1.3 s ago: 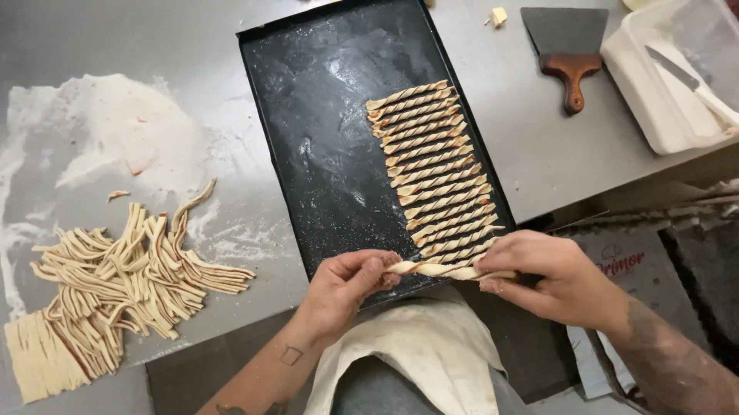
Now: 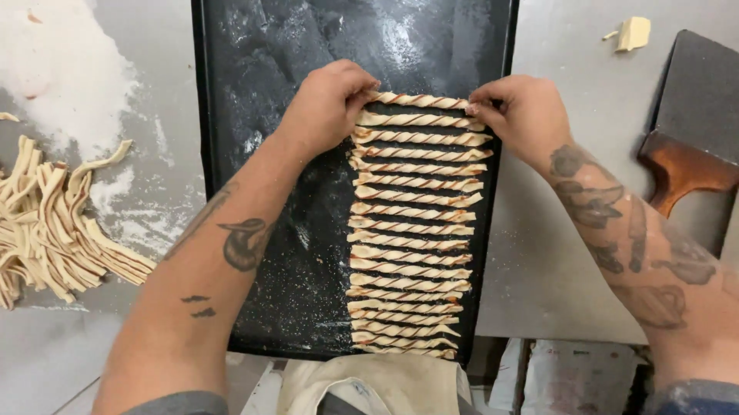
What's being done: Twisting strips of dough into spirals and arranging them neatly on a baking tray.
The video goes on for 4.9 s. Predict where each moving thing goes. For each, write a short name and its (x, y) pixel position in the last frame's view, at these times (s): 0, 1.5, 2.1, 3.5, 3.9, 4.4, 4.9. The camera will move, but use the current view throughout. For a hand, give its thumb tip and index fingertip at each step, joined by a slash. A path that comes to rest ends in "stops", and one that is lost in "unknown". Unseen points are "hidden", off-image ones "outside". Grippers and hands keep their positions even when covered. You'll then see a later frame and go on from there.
twisted dough strip: hidden hidden hidden outside (120, 393) (228, 385) (406, 166)
left hand: (367, 93)/(376, 89) (156, 264)/(164, 245) (87, 201)/(88, 190) (66, 368)/(99, 384) (138, 344)/(154, 322) (218, 364)/(229, 341) (362, 172)/(360, 157)

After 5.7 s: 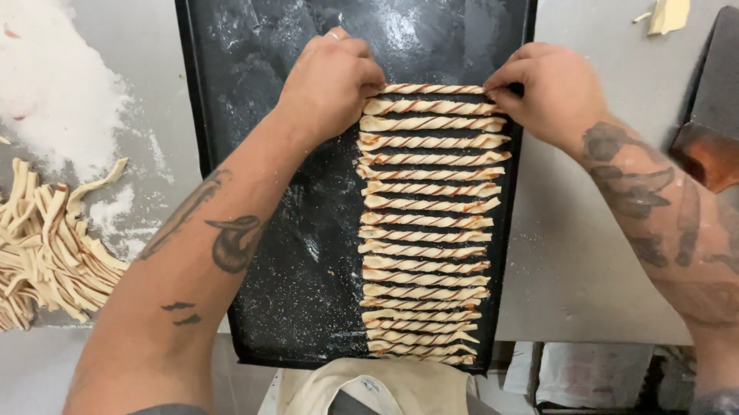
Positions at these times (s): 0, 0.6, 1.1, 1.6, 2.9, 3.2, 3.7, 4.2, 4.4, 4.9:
twisted dough strip: (433, 89) (443, 93) (456, 86) (433, 82) stops
twisted dough strip: hidden hidden hidden hidden outside outside outside outside (360, 360) (414, 310)
left hand: (374, 80)/(380, 88) (366, 73)/(381, 73) (388, 101)/(398, 95) (168, 288)/(168, 261) outside (26, 366)/(69, 367) (97, 407)/(138, 397) (282, 346)/(301, 345) (324, 315)/(331, 288) (379, 297)/(384, 289)
right hand: (494, 91)/(488, 89) (502, 92)/(503, 86) (526, 69)/(526, 53) (479, 139)/(476, 123) outside outside (140, 414)/(90, 413) (342, 371)/(371, 322) (425, 301)/(417, 291) (472, 280)/(477, 224)

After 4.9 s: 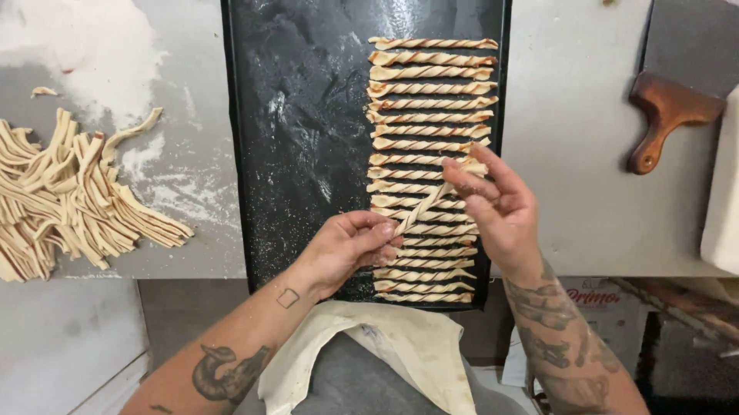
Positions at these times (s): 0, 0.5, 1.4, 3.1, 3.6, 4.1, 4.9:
twisted dough strip: (427, 202) (434, 72) (437, 43) (443, 45) (438, 30) stops
left hand: (391, 227)/(395, 225) (388, 77)/(387, 65) (357, 60)/(375, 55) (395, 49)/(386, 50) (173, 167)/(176, 148) (14, 175)/(7, 165) outside
right hand: (473, 196)/(476, 149) (481, 85)/(485, 64) (488, 40)/(483, 37) (511, 43)/(488, 42) unknown

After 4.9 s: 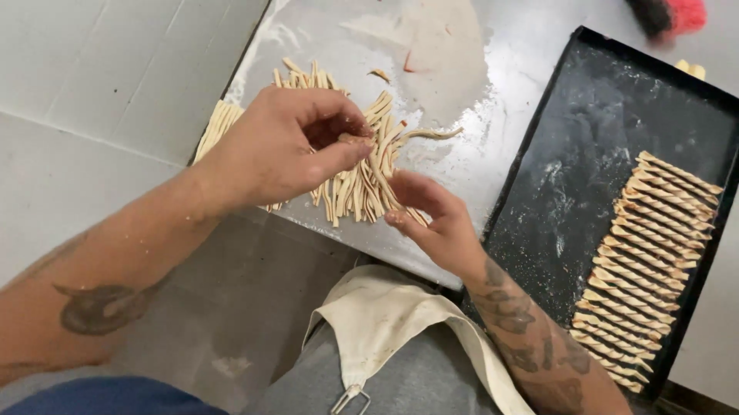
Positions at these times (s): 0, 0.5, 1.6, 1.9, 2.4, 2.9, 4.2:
twisted dough strip: (381, 179) (494, 254) (627, 312) (614, 320) (610, 318) (588, 287) (627, 329)
left hand: (367, 147)/(363, 147) (452, 252)/(469, 254) (560, 306)/(563, 304) (564, 296)/(569, 283) (545, 311)/(547, 298) (579, 286)/(601, 279) (563, 306)/(574, 292)
right hand: (385, 218)/(392, 176) (532, 248)/(526, 239) (669, 327)/outside (657, 348)/(667, 322) (653, 334)/(714, 315) (508, 314)/(548, 254) (713, 368)/(690, 344)

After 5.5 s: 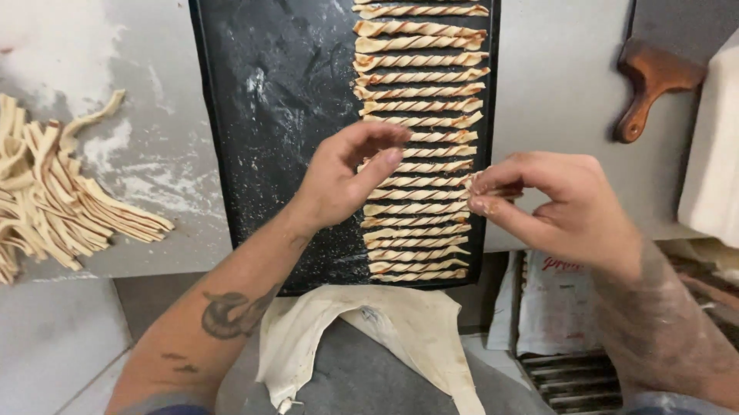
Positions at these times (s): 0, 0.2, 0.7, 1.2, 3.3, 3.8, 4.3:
twisted dough strip: (445, 187) (461, 178) (421, 193) (292, 275) hidden hidden outside
left hand: (399, 156)/(407, 131) (418, 113)/(463, 174) (399, 227)/(406, 216) (279, 272)/(283, 255) unknown
right hand: (473, 206)/(474, 191) (530, 212)/(525, 202) (529, 210)/(461, 163) (363, 265)/(368, 229) unknown

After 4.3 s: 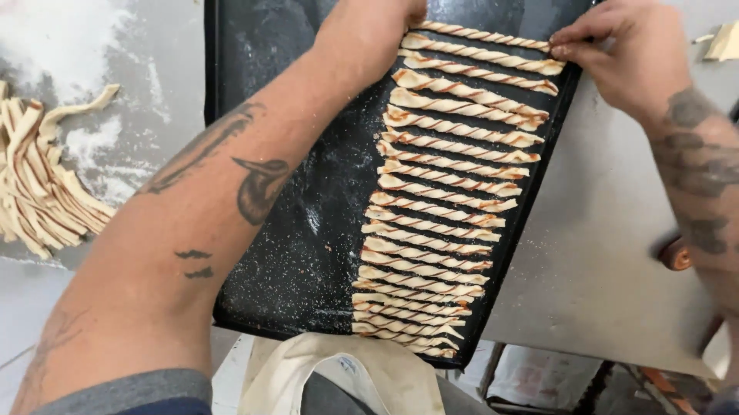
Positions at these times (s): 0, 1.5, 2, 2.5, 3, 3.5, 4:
twisted dough strip: (483, 36) (439, 41) (439, 41) (439, 41) hidden hidden hidden
twisted dough strip: hidden hidden hidden outside (34, 391) outside (218, 397)
left hand: (407, 44)/(405, 35) (170, 243)/(166, 223) (87, 194)/(94, 173) outside (10, 332)/(87, 348) outside (154, 362)/(166, 352)

